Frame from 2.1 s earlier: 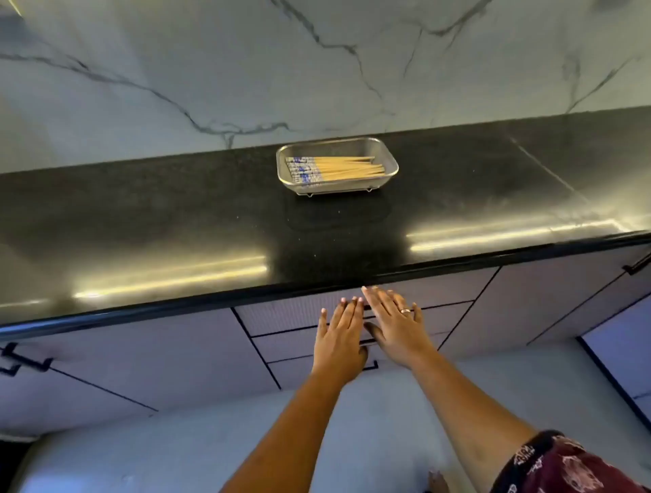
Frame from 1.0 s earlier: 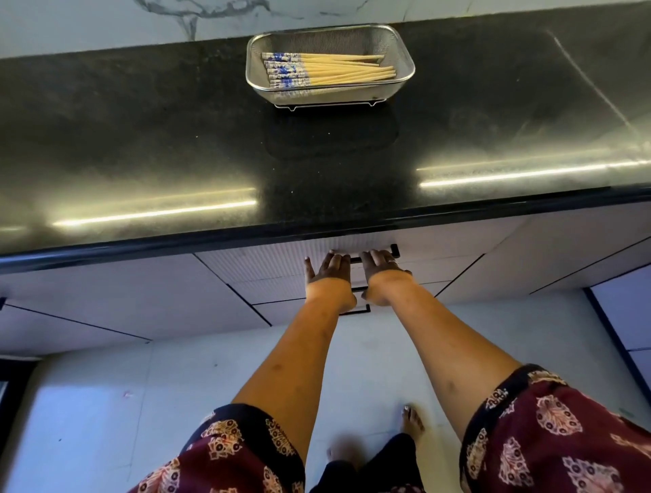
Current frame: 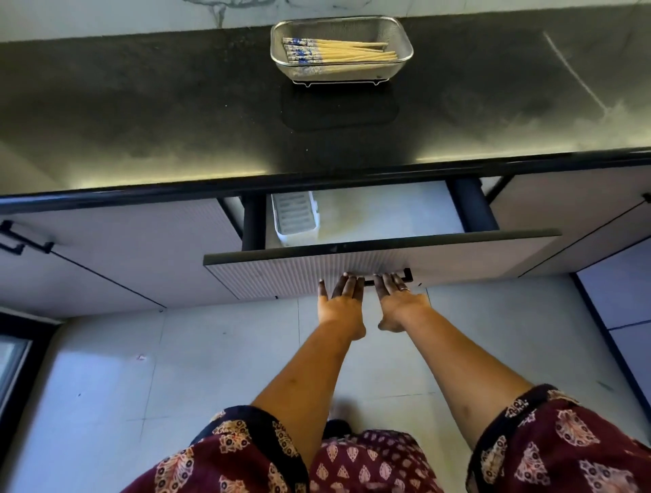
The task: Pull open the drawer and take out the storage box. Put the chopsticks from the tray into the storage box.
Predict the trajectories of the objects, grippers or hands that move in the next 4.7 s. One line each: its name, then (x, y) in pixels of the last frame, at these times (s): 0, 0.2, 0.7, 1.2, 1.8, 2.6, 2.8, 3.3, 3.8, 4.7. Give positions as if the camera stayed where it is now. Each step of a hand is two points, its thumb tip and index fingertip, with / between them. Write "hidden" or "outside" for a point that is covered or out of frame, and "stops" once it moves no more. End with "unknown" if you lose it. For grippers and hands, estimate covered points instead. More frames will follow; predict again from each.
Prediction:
drawer with ribbed front and black handle: (374, 242) (378, 253) (388, 289) (393, 322) (407, 217) stops
left hand: (357, 322)/(359, 276) (361, 347)/(362, 299) (374, 442)/(375, 380) outside/(385, 450) outside/(385, 488) (160, 376)/(173, 376) (54, 318)/(61, 277) (53, 206)/(61, 171) (177, 90)/(190, 64) (276, 43)/(299, 43)
right hand: (385, 322)/(379, 273) (394, 350)/(384, 296) (417, 444)/(398, 375) outside/(410, 441) outside/(387, 474) (177, 369)/(197, 301) (94, 311)/(115, 249) (86, 197)/(111, 157) (195, 71)/(215, 48) (308, 35)/(323, 44)

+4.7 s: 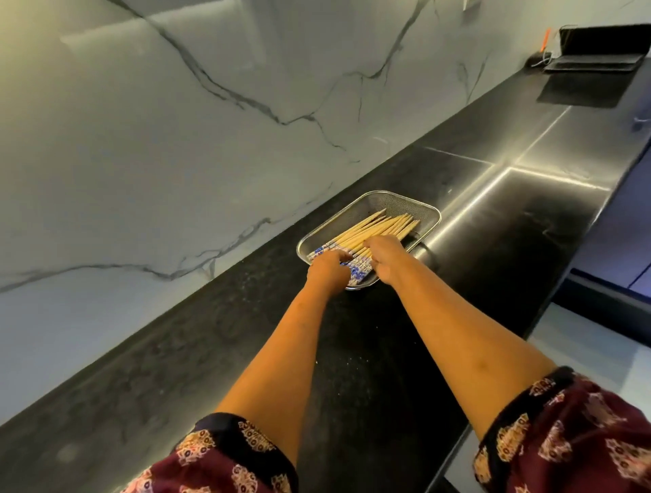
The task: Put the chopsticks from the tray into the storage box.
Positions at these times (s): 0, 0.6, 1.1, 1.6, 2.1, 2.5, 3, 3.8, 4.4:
bunch of blue-patterned wooden chopsticks: hidden (380, 247) (374, 241) (372, 247) (355, 241) (345, 255) (355, 270) (493, 391) (540, 454)
left hand: (341, 272)/(353, 257) (353, 270)/(363, 261) (346, 266)/(361, 259) (343, 262)/(358, 257) (340, 228)/(352, 238) (339, 231)/(349, 233) (349, 252)/(356, 247) (509, 382)/(514, 376) (549, 445)/(563, 443)

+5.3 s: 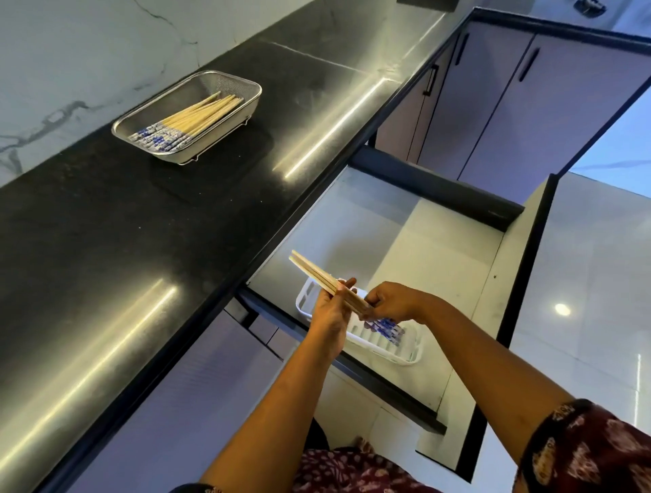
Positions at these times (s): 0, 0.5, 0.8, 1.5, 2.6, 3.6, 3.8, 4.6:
bunch of blue-patterned wooden chopsticks: (346, 297) (354, 330) (358, 341) (360, 347) (376, 358) stops
left hand: (340, 285)/(350, 281) (323, 312)/(300, 299) (324, 320)/(299, 297) (329, 325)/(304, 302) (345, 336)/(319, 313) (344, 337)/(326, 320) (326, 335)/(318, 318) (175, 200)/(174, 192)
right hand: (361, 317)/(364, 319) (377, 342)/(379, 342) (378, 352)/(379, 348) (383, 358)/(386, 362) (399, 366)/(396, 361) (407, 360)/(396, 347) (392, 342)/(387, 335) (218, 187)/(213, 187)

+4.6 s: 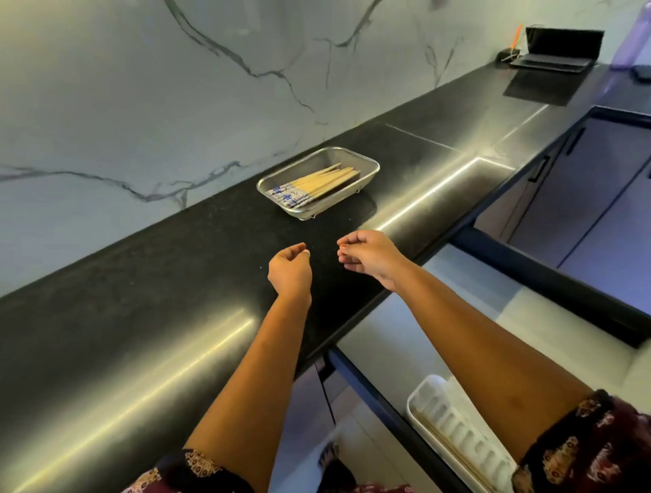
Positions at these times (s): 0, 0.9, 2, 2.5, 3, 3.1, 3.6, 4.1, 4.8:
bunch of blue-patterned wooden chopsticks: hidden hidden (320, 184) (317, 166) (321, 177) (321, 179) (314, 178) (307, 197) (364, 255)
left hand: (302, 252)/(302, 244) (274, 188)/(280, 183) (282, 196)/(293, 193) (275, 175)/(287, 171) (297, 185)/(300, 178) (296, 187)/(296, 179) (293, 183)/(298, 181) (299, 178)/(314, 182) (358, 237)/(361, 230)
right hand: (342, 247)/(336, 246) (309, 185)/(315, 191) (309, 196)/(311, 195) (306, 179)/(303, 178) (311, 186)/(306, 187) (313, 187)/(308, 188) (302, 184)/(296, 183) (302, 205)/(292, 204) (425, 265)/(398, 272)

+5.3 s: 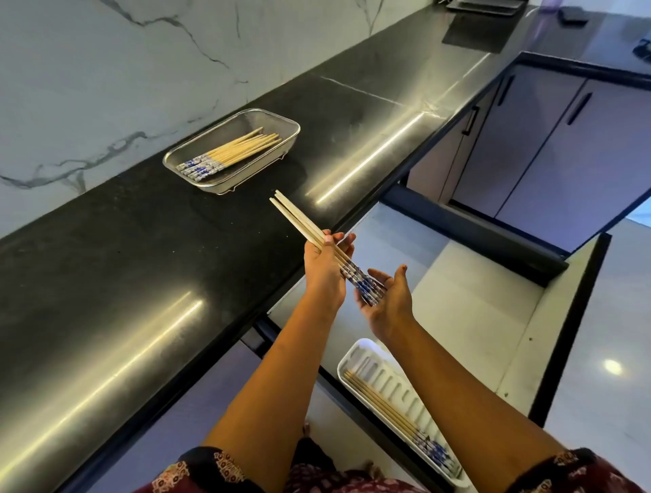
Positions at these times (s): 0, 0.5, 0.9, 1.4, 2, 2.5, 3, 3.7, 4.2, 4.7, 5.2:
bunch of blue-patterned wooden chopsticks: (329, 249) (347, 256) (370, 279) (383, 345) (394, 393) (394, 405) (394, 403) (398, 406) stops
left hand: (328, 237)/(334, 233) (352, 251)/(360, 247) (374, 269)/(379, 268) (367, 330)/(367, 320) (348, 359)/(350, 346) (348, 361)/(352, 345) (349, 362)/(352, 347) (333, 343)/(337, 330) (266, 246)/(268, 233) (178, 154)/(179, 148) (201, 157)/(203, 153)
right hand: (398, 265)/(366, 272) (395, 272)/(369, 283) (371, 289)/(371, 305) (386, 366)/(388, 365) (424, 413)/(423, 408) (419, 415)/(415, 406) (412, 403)/(404, 386) (378, 361)/(368, 357) (286, 256)/(288, 255) (215, 161)/(214, 160) (225, 163)/(236, 163)

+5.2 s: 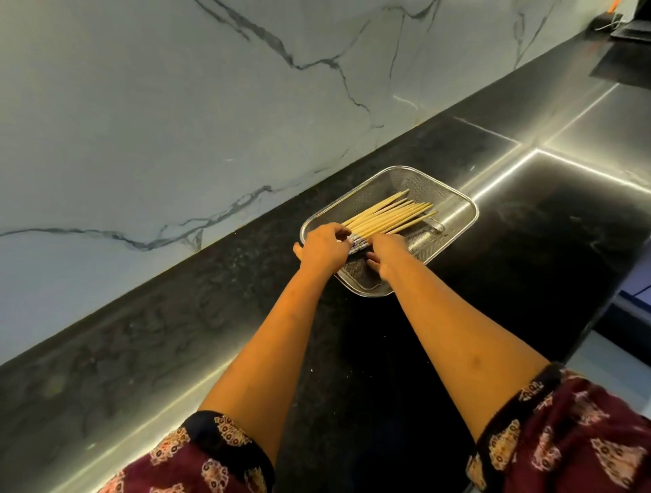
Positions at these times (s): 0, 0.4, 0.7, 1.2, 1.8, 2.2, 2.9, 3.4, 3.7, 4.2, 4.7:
bunch of blue-patterned wooden chopsticks: hidden (388, 225) (388, 225) (387, 229) (385, 227) (415, 301) (514, 400) (539, 445) (557, 465) outside outside
left hand: (351, 238)/(350, 230) (349, 245)/(350, 236) (350, 247)/(357, 237) (348, 235)/(357, 232) (356, 212)/(365, 220) (414, 266)/(431, 270) (530, 385)/(544, 384) (558, 439)/(555, 421) (579, 462)/(583, 450) outside outside
right hand: (370, 241)/(377, 237) (361, 235)/(370, 234) (359, 239)/(367, 238) (366, 240)/(368, 238) (372, 235)/(369, 232) (413, 328)/(408, 322) (617, 417)/(552, 421) outside/(593, 473) outside/(612, 489) outside outside

